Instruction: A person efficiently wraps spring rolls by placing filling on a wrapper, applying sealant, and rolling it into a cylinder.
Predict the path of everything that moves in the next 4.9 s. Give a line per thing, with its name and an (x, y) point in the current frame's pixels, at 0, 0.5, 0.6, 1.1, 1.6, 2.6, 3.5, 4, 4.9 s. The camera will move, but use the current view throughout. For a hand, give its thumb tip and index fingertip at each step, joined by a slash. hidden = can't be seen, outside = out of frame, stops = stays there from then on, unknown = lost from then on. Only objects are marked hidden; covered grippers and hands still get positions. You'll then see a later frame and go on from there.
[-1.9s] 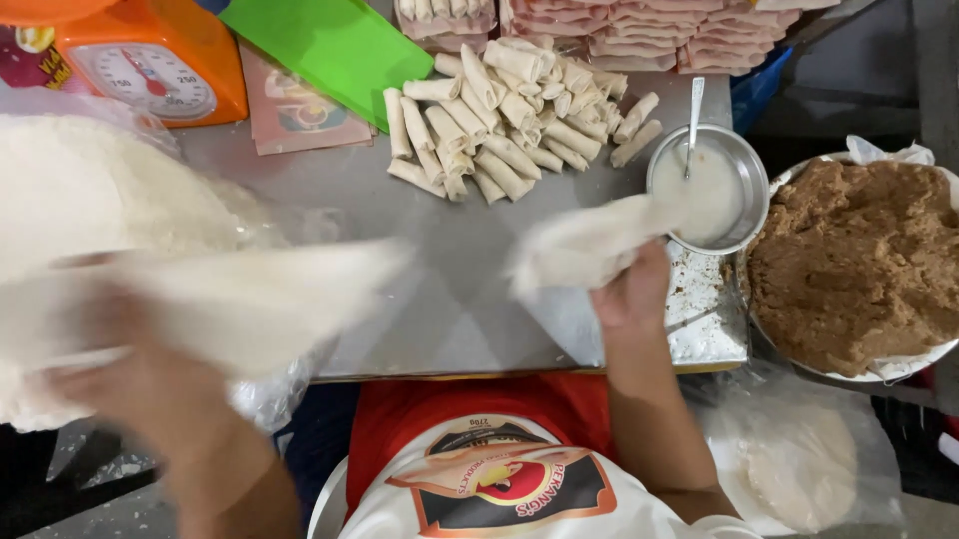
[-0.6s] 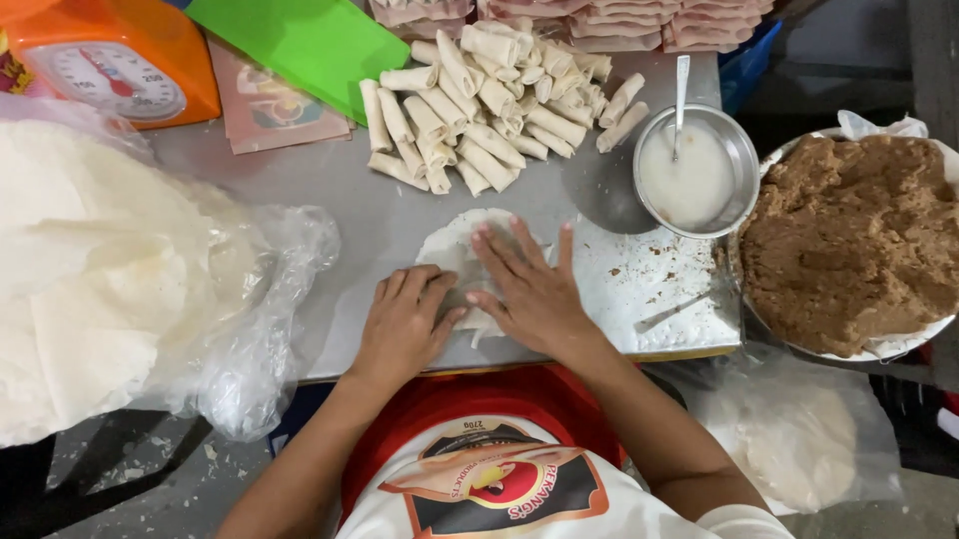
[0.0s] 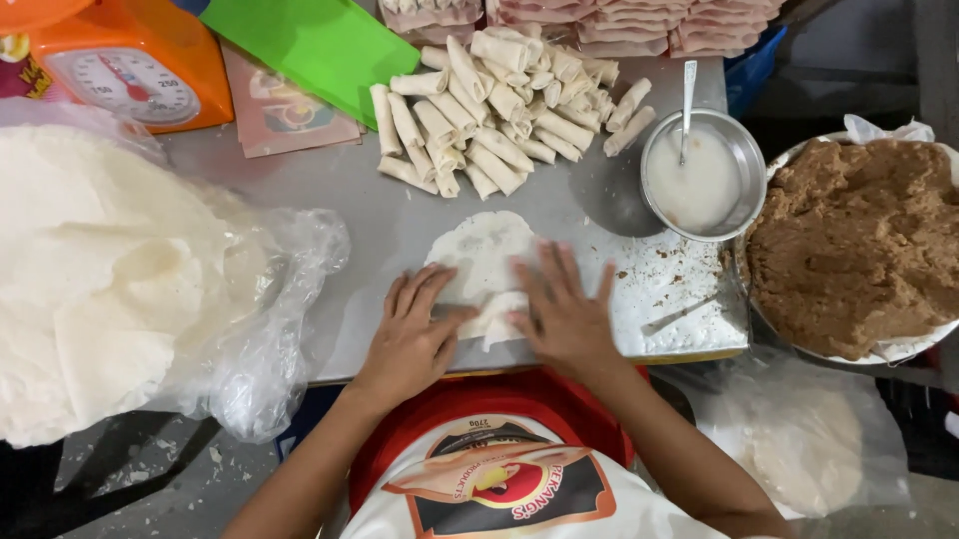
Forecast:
thin white spring roll wrapper: (484, 274) (503, 289) (503, 289) (503, 289) (503, 289) (503, 289) (495, 265) (494, 259) (495, 251)
metal fork: hidden hidden hidden hidden (757, 264) (644, 265) (846, 290) stops
left hand: (454, 329)/(477, 313) (476, 326)/(460, 273) (485, 341)/(450, 269) (492, 348)/(450, 269) (492, 350)/(447, 268) (476, 369)/(462, 304) (475, 306)/(494, 292) (449, 304)/(462, 279) (474, 270)/(480, 266)
right hand: (511, 312)/(519, 258) (773, 332)/(775, 307) (790, 333)/(797, 308) (843, 311)/(849, 315) (814, 278)/(770, 260) (709, 304)/(678, 286) (510, 306)/(505, 297) (540, 304)/(527, 280) (502, 280)/(493, 274)

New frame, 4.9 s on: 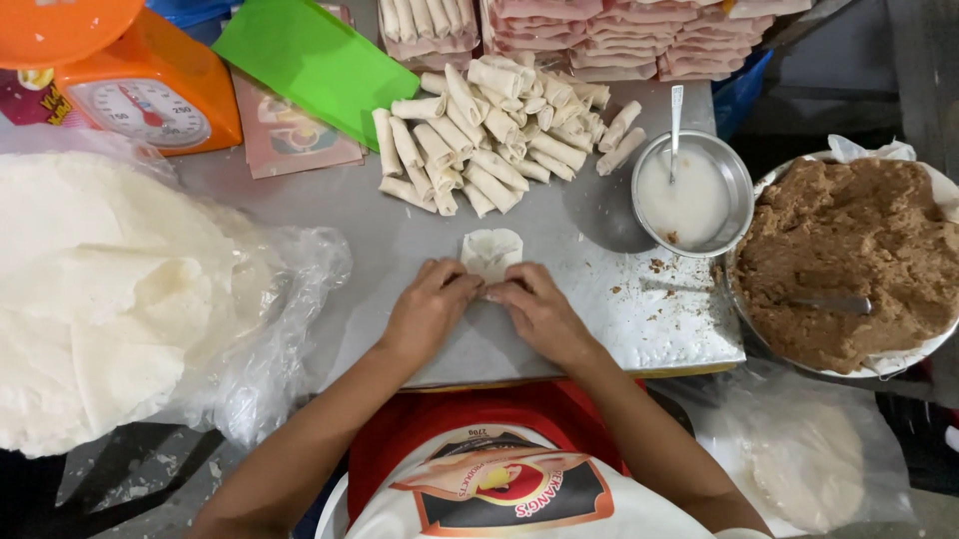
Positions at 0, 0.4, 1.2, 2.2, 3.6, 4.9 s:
thin white spring roll wrapper: (491, 265) (493, 264) (499, 227) (431, 127) stops
thin white spring roll wrapper: hidden hidden hidden (430, 341) (480, 290) (487, 289)
left hand: (470, 284)/(476, 280) (476, 280)/(477, 268) (484, 234)/(488, 225) (426, 302)/(421, 288) (486, 356)/(455, 279) (480, 338)/(450, 274)
right hand: (498, 293)/(489, 288) (500, 289)/(496, 274) (508, 240)/(502, 222) (428, 380)/(403, 306) (493, 293)/(499, 241) (817, 300)/(797, 275)

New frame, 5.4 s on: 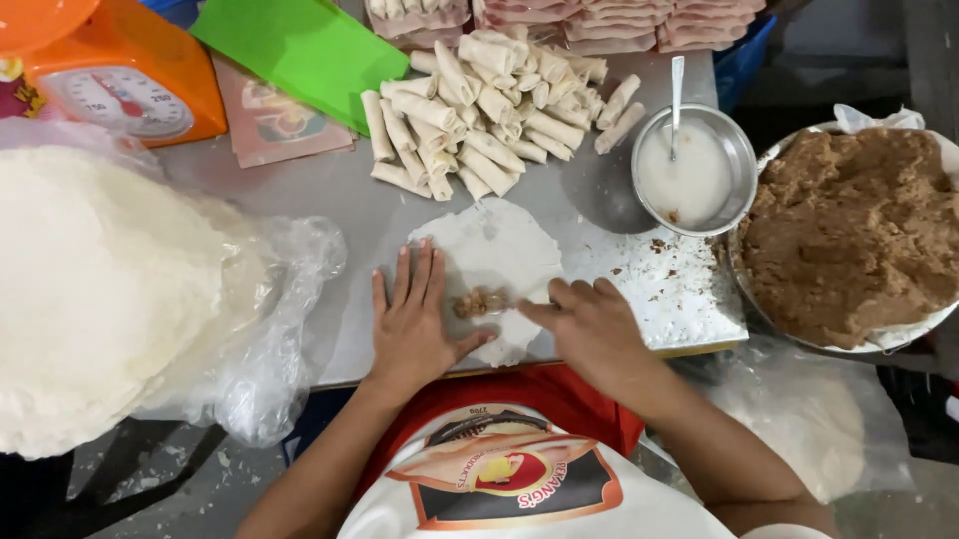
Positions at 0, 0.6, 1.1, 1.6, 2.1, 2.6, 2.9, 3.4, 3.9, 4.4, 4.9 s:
thin white spring roll wrapper: (485, 277) (485, 277) (485, 277) (485, 277) (485, 277) (485, 277) (485, 269) (488, 244) (487, 246) (484, 247) (476, 242)
metal fork: (506, 304) (691, 227) (722, 216) (653, 237) (528, 297) (502, 312) (597, 301) (788, 279) stops
left hand: (495, 336)/(439, 251) (495, 333)/(437, 249) (495, 334)/(437, 250) (491, 353)/(466, 291) (476, 346)/(479, 347) (483, 347)/(485, 347) (480, 328)/(488, 323) (488, 282)/(485, 242) (481, 302)/(481, 276) (443, 282)/(447, 272) (447, 293)/(461, 275)
right hand: (568, 321)/(524, 306) (741, 242)/(695, 241) (769, 251)/(739, 216) (716, 265)/(678, 242) (592, 306)/(553, 300) (569, 331)/(527, 318) (785, 305)/(775, 306) (556, 291)/(547, 266) (529, 287)/(518, 272) (540, 280)/(533, 269) (495, 292)/(482, 270)

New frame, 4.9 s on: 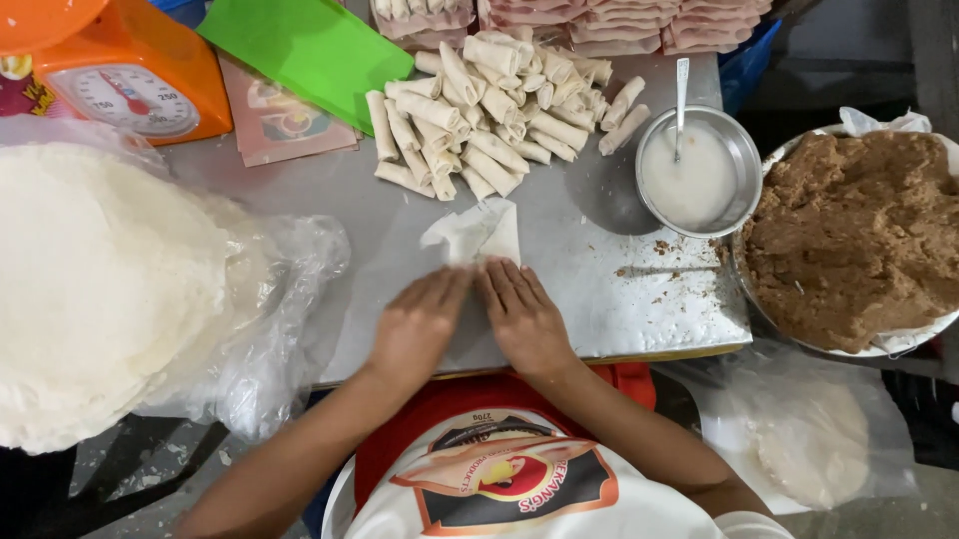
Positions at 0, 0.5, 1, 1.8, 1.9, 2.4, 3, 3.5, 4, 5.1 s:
thin white spring roll wrapper: (478, 243) (487, 239) (487, 234) (490, 203) (492, 206) (449, 75) hidden hidden hidden hidden
thin white spring roll wrapper: hidden hidden hidden hidden hidden hidden hidden hidden (470, 271) (627, 181)
bunch of round pale wrappers: (97, 290) (97, 290) (97, 290) (97, 290) (97, 290) (97, 290) (292, 215) (501, 227) (506, 225) (128, 262)
left hand: (449, 293)/(462, 274) (471, 263)/(474, 257) (475, 234)/(477, 231) (478, 209)/(477, 199) (484, 211)/(480, 200) (299, 264)/(264, 225) (280, 310)/(293, 269) (441, 268)/(448, 251) (442, 271)/(443, 255) (39, 249)/(70, 340)
right hand: (496, 292)/(484, 270) (498, 264)/(487, 260) (503, 234)/(501, 232) (509, 204)/(499, 197) (509, 206)/(498, 196) (461, 120)/(456, 93) (411, 303)/(396, 227) (525, 232)/(527, 191) (460, 279)/(467, 262) (620, 187)/(614, 195)

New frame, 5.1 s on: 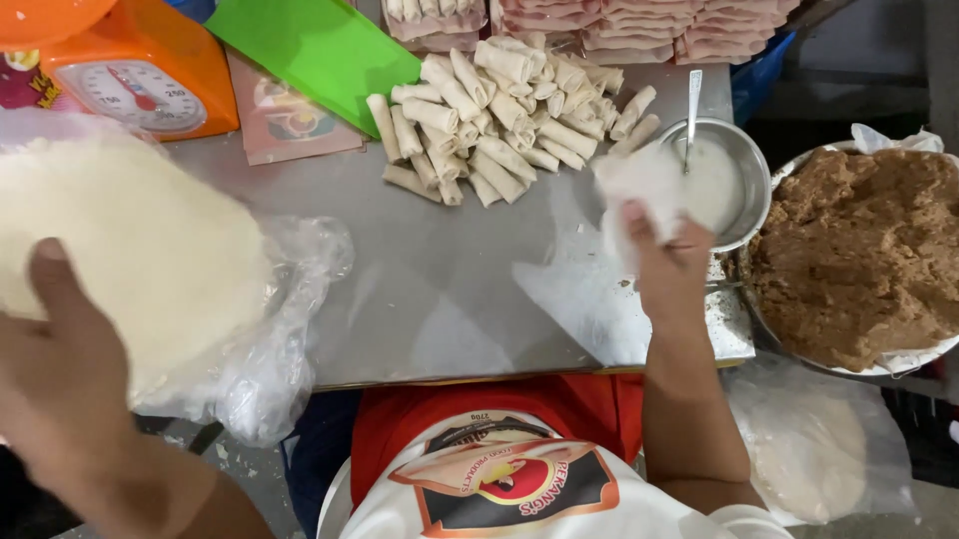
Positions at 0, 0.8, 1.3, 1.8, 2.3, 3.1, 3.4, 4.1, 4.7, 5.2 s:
thin white spring roll wrapper: (637, 198) (510, 280) (507, 281) (514, 281) (514, 281) (514, 281) (514, 281) (514, 281) (519, 251) (515, 255)
metal fork: hidden hidden hidden hidden hidden (553, 301) (535, 305) (725, 239) (832, 307) (832, 307)
left hand: (43, 249)/(72, 340) (489, 333)/(475, 285) (497, 341)/(450, 261) (500, 336)/(447, 257) (499, 336)/(448, 257) (501, 346)/(453, 256) (500, 345)/(453, 256) (465, 348)/(478, 316) (498, 291)/(513, 264) (479, 289)/(486, 274)
right hand: (629, 203)/(622, 209) (539, 286)/(555, 235) (516, 274)/(539, 230) (812, 318)/(804, 299) (825, 296)/(817, 258) (617, 311)/(574, 307) (595, 322)/(559, 310) (821, 297)/(817, 313) (505, 298)/(510, 277) (559, 311)/(542, 288)

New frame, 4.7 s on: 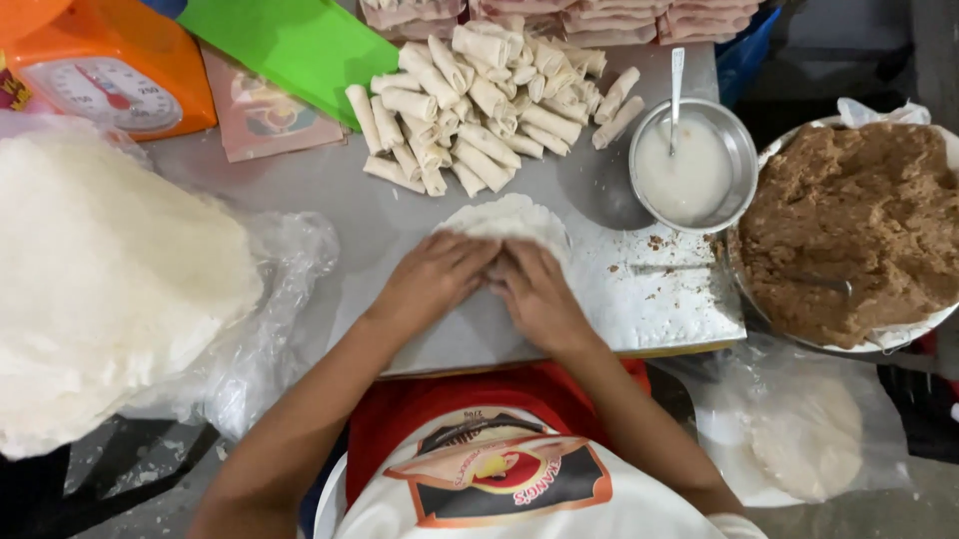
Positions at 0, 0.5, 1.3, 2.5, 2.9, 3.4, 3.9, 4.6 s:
thin white spring roll wrapper: (503, 237) (500, 241) (493, 233) (506, 220) (503, 272) (505, 257) (487, 35) hidden
bunch of round pale wrappers: (114, 275) (114, 275) (114, 275) (114, 275) (114, 275) (114, 275) (109, 263) (145, 265)
left hand: (485, 279)/(498, 251) (465, 277)/(472, 262) (450, 275)/(464, 259) (483, 236)/(490, 229) (489, 275)/(491, 267) (465, 270)/(490, 246) (9, 281)/outside (58, 249)/(29, 240)
right hand: (492, 286)/(496, 263) (547, 296)/(529, 274) (496, 287)/(481, 260) (507, 244)/(508, 235) (517, 277)/(508, 274) (515, 266)/(502, 254) (486, 76)/(470, 59) (485, 277)/(474, 238)

